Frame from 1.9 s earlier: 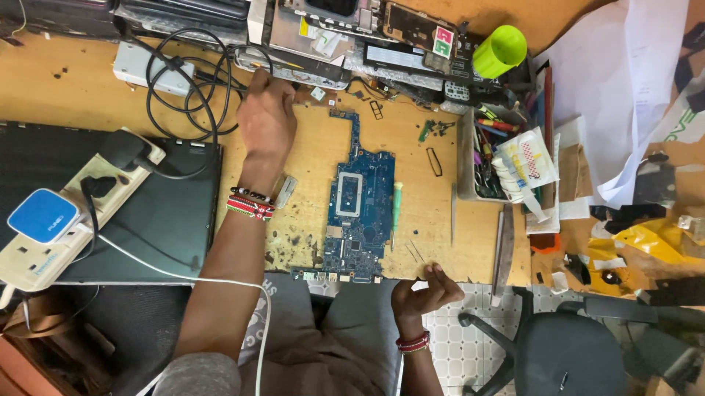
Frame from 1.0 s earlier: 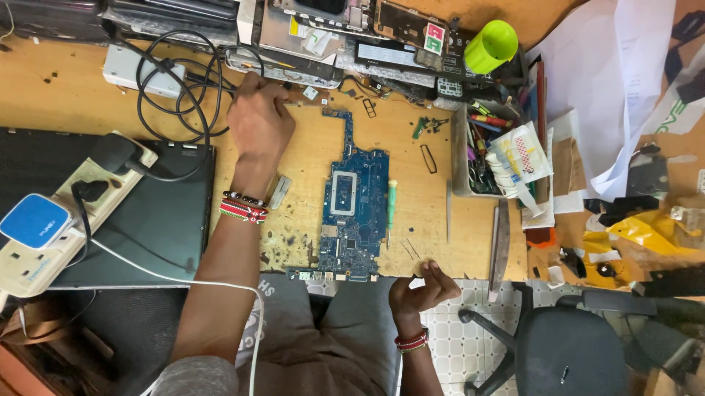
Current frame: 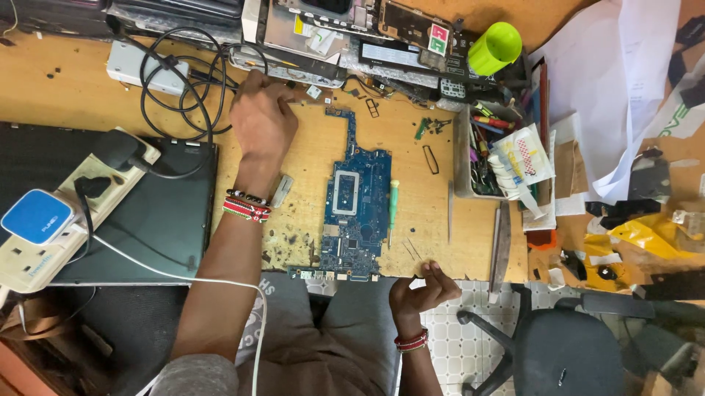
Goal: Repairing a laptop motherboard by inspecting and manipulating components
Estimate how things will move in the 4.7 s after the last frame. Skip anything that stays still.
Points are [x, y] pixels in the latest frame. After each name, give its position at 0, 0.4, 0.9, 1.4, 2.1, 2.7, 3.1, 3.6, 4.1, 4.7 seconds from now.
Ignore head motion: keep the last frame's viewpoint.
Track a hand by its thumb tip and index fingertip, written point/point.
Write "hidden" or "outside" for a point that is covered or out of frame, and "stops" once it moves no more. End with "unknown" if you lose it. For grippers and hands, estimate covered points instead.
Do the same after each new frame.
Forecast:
left hand: [273, 103]/[294, 98] [272, 100]/[293, 98] [278, 96]/[294, 97] [295, 102]/[308, 104] [276, 87]/[274, 89] [275, 94]/[290, 89] [281, 97]/[290, 92] [272, 105]/[279, 66] [286, 204]/[276, 195] [258, 196]/[266, 195]
right hand: [427, 276]/[426, 267] [426, 274]/[426, 267] [426, 272]/[426, 266] [425, 274]/[426, 266] [427, 273]/[426, 266] [428, 279]/[426, 266] [427, 280]/[428, 266] [428, 277]/[429, 265] [427, 272]/[426, 264] [400, 229]/[408, 212]

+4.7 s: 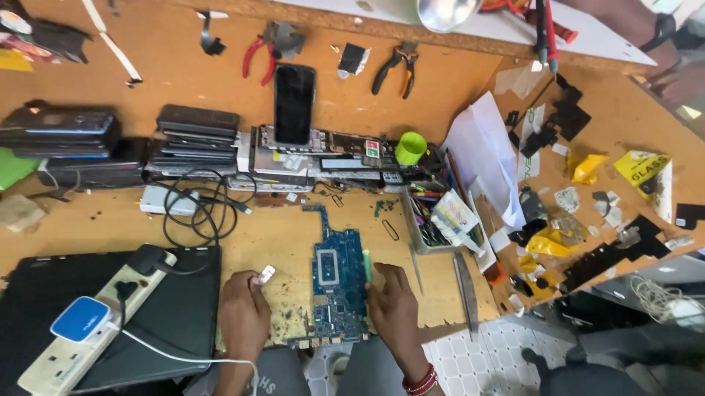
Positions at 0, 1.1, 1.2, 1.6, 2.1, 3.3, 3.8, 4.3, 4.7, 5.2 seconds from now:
small silver metal bracket: [264, 275] [263, 280] [261, 283] [240, 283] [241, 286] [239, 295] [239, 296] [246, 290] [248, 290] [262, 289]
green-handled screwdriver: [368, 270] [415, 264] [418, 268] [418, 274] [415, 279] stops
left hand: [252, 280]/[258, 280] [256, 282]/[256, 283] [254, 282]/[253, 282] [235, 286]/[228, 282] [251, 282]/[230, 270] [249, 291]/[247, 269] [249, 289]/[253, 273] [255, 283]/[255, 270] [256, 284]/[256, 275] [260, 284]/[261, 278]
right hand: [371, 284]/[374, 270] [407, 270]/[418, 260] [410, 270]/[420, 265] [406, 273]/[412, 266] [401, 272]/[407, 277] [399, 275]/[397, 277] [405, 274]/[398, 275] stops

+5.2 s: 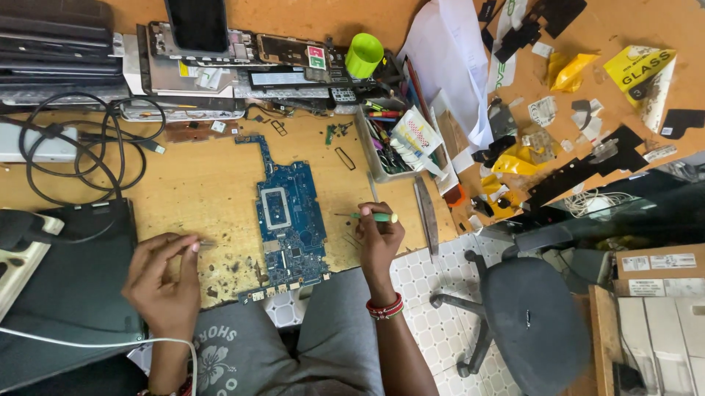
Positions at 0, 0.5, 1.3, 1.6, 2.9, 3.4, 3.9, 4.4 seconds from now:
small silver metal bracket: [199, 244] [174, 253] [198, 248] [193, 247] [200, 255] [205, 252] stops
green-handled screwdriver: [376, 217] [375, 217] [376, 216] [376, 216] [345, 161] [346, 157] stops
left hand: [192, 242]/[192, 236] [180, 254]/[185, 237] [195, 240]/[190, 238] [190, 241]/[189, 233] [207, 242]/[215, 228] [215, 241]/[219, 226] stops
right hand: [365, 207]/[359, 212] [364, 208]/[358, 211] [364, 207]/[360, 209] [364, 207]/[360, 210] [339, 159]/[334, 145] [340, 157]/[339, 143] [342, 156]/[344, 140] [342, 156]/[345, 138]

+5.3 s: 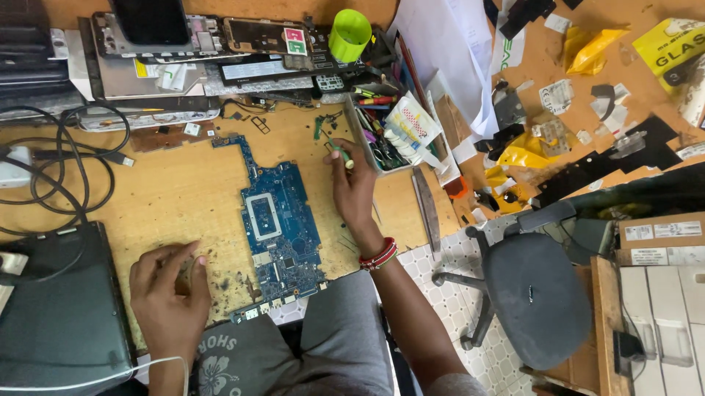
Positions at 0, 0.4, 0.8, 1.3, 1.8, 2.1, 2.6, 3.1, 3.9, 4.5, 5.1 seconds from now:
right hand: [337, 151]/[333, 141] [336, 151]/[329, 146] [343, 150]/[335, 147] [324, 156]/[323, 137] [324, 156]/[319, 141] [323, 156]/[319, 141] [338, 151]/[343, 129] [337, 151]/[342, 130] [343, 149]/[347, 128] [345, 149]/[344, 136] [353, 150]/[347, 152]

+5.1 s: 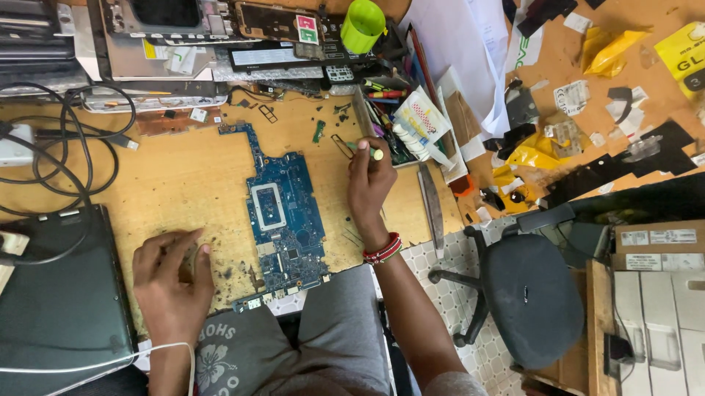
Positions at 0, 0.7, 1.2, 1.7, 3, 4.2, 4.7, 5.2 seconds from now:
green-handled screwdriver: [365, 150] [360, 144] [345, 139] [344, 142] [372, 151] [370, 153] [369, 154] [374, 157]
black rectangular plastic frame: [343, 146] [335, 129] stops
small narrow dark metal clip: hidden hidden hidden hidden [339, 139] [338, 154] stops
left hand: [201, 247]/[200, 231] [201, 246]/[198, 229] [203, 246]/[200, 230] [204, 245]/[200, 230] [201, 247]/[199, 230] [204, 246]/[199, 231] [201, 247]/[200, 230] [188, 252]/[194, 238]
right hand: [363, 143]/[357, 145] [353, 142]/[353, 129] [340, 147]/[344, 125] [340, 146]/[339, 127] [382, 152]/[369, 147] [373, 146]/[365, 164] [372, 148]/[362, 155] [362, 151]/[368, 143]

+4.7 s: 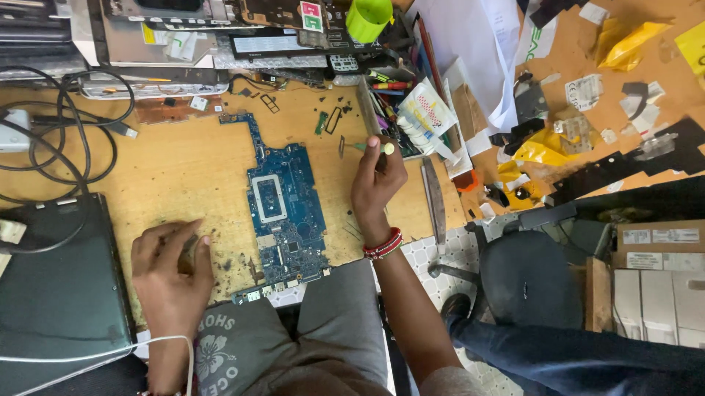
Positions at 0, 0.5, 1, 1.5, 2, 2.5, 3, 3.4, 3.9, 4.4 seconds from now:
green-handled screwdriver: [372, 147] [377, 151] [362, 147] [428, 220] [418, 246] [406, 251] [393, 239] [366, 215] [365, 220] [371, 221]
left hand: [201, 239]/[200, 222] [188, 243]/[194, 229] [195, 225]/[203, 217] [191, 243]/[191, 231] [190, 244]/[189, 229] [197, 241]/[190, 223] [200, 245]/[190, 224] [208, 251]/[198, 233] [209, 246]/[197, 233] [215, 246]/[208, 231]
right hand: [376, 142]/[365, 149] [366, 144]/[372, 136] [353, 143]/[356, 133] [421, 206]/[421, 192] [412, 238]/[412, 231] [401, 241]/[411, 221] [388, 226]/[394, 212] [357, 220]/[358, 206] [358, 223]/[361, 209] [370, 222]/[369, 212]

